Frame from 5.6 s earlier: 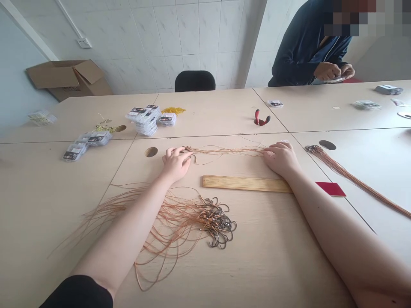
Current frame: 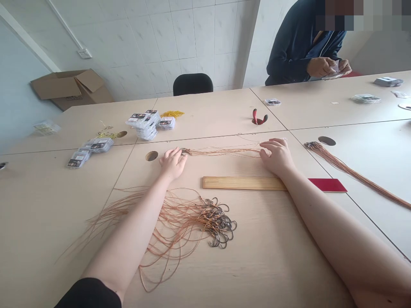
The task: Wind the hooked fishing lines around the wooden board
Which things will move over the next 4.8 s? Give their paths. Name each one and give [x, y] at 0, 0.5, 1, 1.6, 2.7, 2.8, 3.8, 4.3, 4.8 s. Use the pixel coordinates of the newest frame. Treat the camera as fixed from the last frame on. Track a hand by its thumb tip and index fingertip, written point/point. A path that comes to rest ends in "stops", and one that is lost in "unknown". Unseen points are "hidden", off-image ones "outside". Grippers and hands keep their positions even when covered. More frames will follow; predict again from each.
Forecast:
orange fishing line with hook: hidden hidden hidden hidden hidden hidden [198, 208] [201, 210] [203, 200]
left hand: [185, 156]/[185, 152] [186, 157]/[186, 153] [187, 157]/[187, 155] [185, 157]/[186, 157] [209, 183]/[216, 180] [210, 183]/[216, 180] [209, 183]/[217, 181] [223, 203]/[228, 202] [222, 182]/[227, 181]
right hand: [263, 151]/[258, 146] [261, 154]/[257, 153] [261, 155]/[257, 155] [261, 154]/[258, 155] [231, 214]/[235, 218] [230, 214]/[234, 218] [244, 194]/[232, 195] [240, 188]/[225, 185] [228, 179]/[226, 173]

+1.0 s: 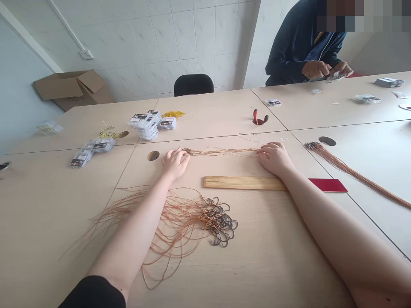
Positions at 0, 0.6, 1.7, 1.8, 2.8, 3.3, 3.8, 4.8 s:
orange fishing line with hook: hidden hidden hidden hidden [199, 207] [203, 208] [204, 199] [232, 190]
left hand: [188, 157]/[188, 155] [186, 156]/[187, 157] [210, 182]/[217, 180] [211, 182]/[217, 180] [210, 182]/[218, 180] [224, 202]/[229, 201] [223, 181]/[228, 180] [218, 190]/[219, 173]
right hand: [262, 155]/[258, 155] [262, 154]/[258, 155] [232, 213]/[236, 217] [231, 213]/[234, 217] [245, 194]/[233, 195] [241, 187]/[226, 185] [229, 178]/[227, 173] [278, 141]/[282, 147]

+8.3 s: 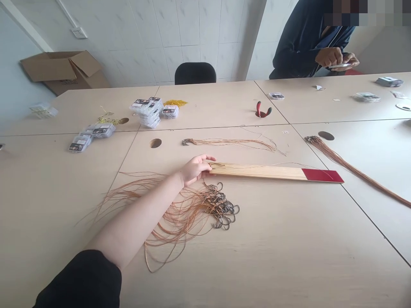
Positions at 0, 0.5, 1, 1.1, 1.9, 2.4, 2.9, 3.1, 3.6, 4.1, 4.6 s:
wooden board with red end: [271, 172] [276, 171] [277, 170] [277, 170] [274, 160] stops

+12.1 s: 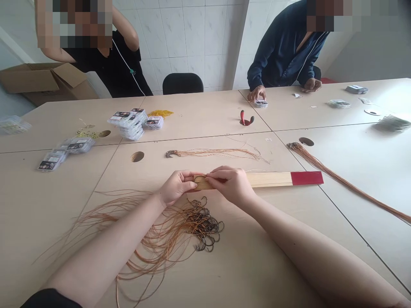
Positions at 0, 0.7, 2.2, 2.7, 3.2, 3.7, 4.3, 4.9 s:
wooden board with red end: [257, 180] [258, 177] [255, 173] [254, 173] [252, 171] [252, 172] [254, 172] [262, 177]
orange fishing line with hook: [255, 171] [253, 169] [251, 169] [250, 168] [249, 165] [249, 166] [251, 167] [259, 174]
left hand: [199, 186]/[204, 175] [200, 187]/[206, 177] [199, 191]/[207, 186] [201, 191]/[205, 185] [200, 186]/[201, 180] [199, 183]/[200, 178] stops
right hand: [210, 178]/[207, 178] [212, 178]/[210, 179] [213, 179]/[213, 182] [213, 179]/[210, 178] [216, 183]/[207, 179] [220, 181]/[206, 177] [223, 186]/[209, 180] [224, 188]/[212, 183]

